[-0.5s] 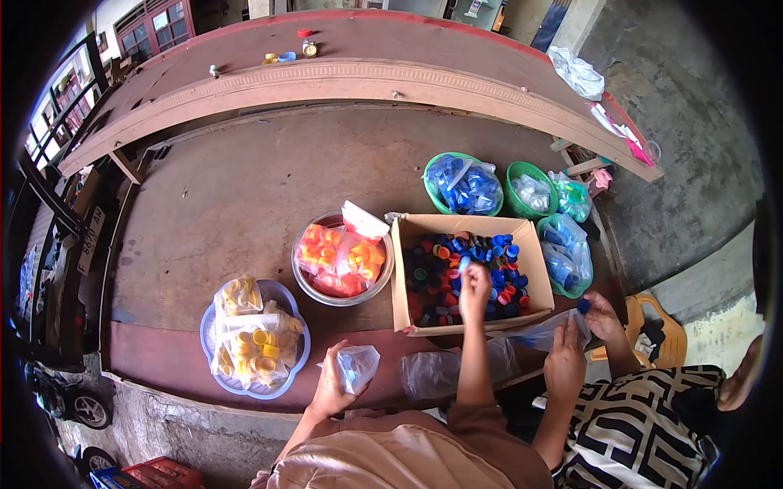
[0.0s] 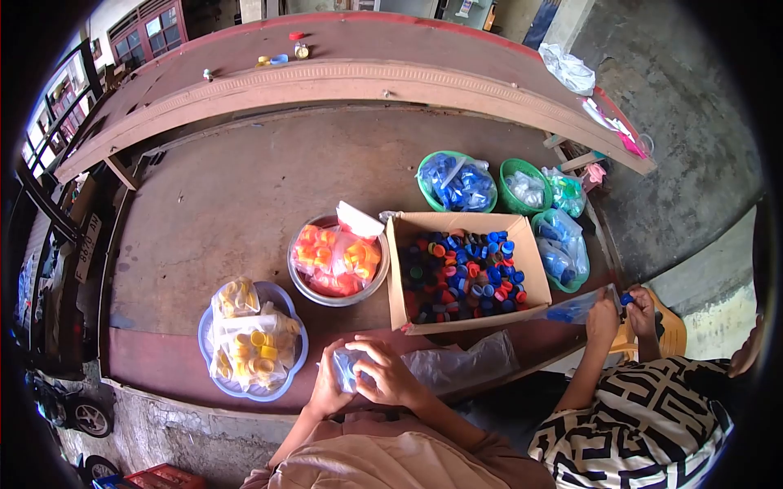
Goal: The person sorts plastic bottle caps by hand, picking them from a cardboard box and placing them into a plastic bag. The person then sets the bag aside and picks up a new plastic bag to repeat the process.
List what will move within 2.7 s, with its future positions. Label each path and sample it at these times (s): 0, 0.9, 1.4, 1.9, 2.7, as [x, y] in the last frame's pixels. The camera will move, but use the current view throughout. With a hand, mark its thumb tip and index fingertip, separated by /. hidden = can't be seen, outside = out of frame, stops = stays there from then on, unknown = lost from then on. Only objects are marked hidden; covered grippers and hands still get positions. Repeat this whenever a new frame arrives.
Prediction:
small clear plastic bag: [347, 369] [355, 348] [362, 330] [363, 324] [347, 327]
light blue bottle cap: [426, 289] [348, 352] hidden hidden hidden
blue bottle cap: hidden hidden [502, 246] [499, 247] [350, 318]
left hand: [360, 383]/[340, 343] [362, 364]/[345, 322] [365, 349]/[351, 305] [364, 347]/[354, 301] [361, 350]/[340, 305]
right hand: [357, 378]/[359, 371] [476, 256]/[481, 249] [499, 250]/[510, 241] [495, 250]/[504, 238] [343, 323]/[353, 302]

